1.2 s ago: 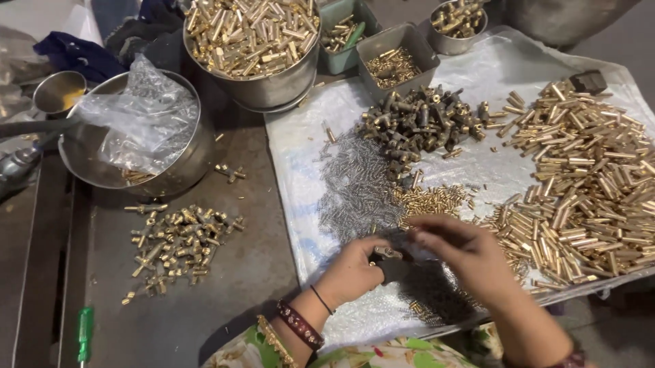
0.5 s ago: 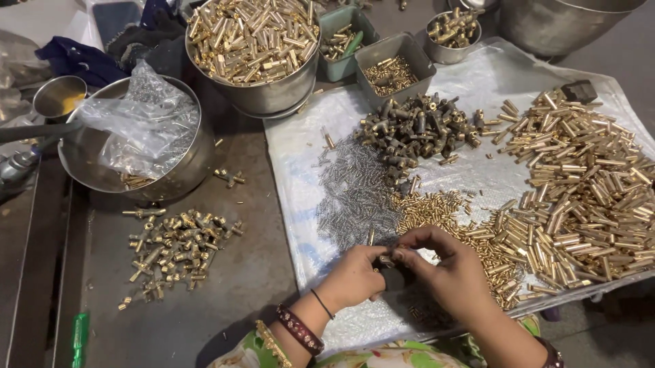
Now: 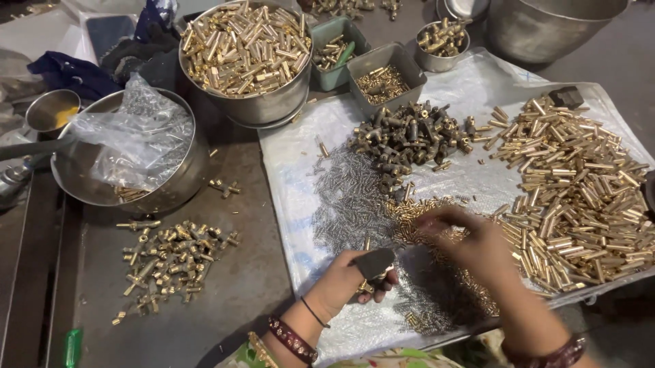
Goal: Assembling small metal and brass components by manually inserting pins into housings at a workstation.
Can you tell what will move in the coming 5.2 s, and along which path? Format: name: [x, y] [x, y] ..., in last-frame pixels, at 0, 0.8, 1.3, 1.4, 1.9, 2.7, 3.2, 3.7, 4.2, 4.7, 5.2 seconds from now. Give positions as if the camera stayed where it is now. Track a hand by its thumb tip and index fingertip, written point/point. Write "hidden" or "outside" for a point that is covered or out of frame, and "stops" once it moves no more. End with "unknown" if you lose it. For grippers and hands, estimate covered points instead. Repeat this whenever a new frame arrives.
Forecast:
handful of brass valve housings: [372, 282] [364, 263] [361, 275] [362, 276] [363, 280] [372, 263] [375, 264] [369, 270] [372, 269] [375, 268] [377, 272]
left hand: [383, 262]/[393, 278] [362, 229]/[379, 259] [366, 245]/[378, 256] [365, 246]/[376, 255] [376, 254]/[385, 269] [379, 255]/[391, 247] [388, 260]/[398, 248] [382, 269]/[392, 263] [388, 266]/[401, 260] [388, 270]/[399, 264] [389, 277]/[395, 270]
right hand: [426, 234]/[424, 221] [405, 248]/[401, 236] [382, 265]/[385, 255] [382, 266]/[388, 257] [389, 190]/[391, 178] [449, 207]/[455, 198] [415, 249]/[407, 234] [387, 252]/[383, 247] [489, 207]/[513, 203] [401, 252]/[396, 250] [401, 247]/[393, 243]

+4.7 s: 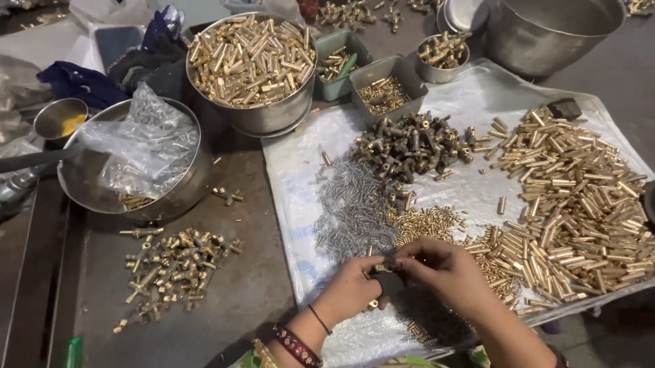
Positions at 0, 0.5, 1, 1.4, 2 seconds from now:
handful of brass valve housings: [379, 280] [380, 284] [369, 295] [372, 290] [362, 275]
left hand: [391, 282]/[402, 276] [393, 289]/[399, 282] [384, 266]/[392, 282] [388, 261]/[398, 277] [359, 237]/[376, 259]
right hand: [405, 264]/[400, 261] [405, 259]/[396, 255] [395, 278]/[387, 265] [419, 198]/[415, 184] [389, 256]/[388, 246]

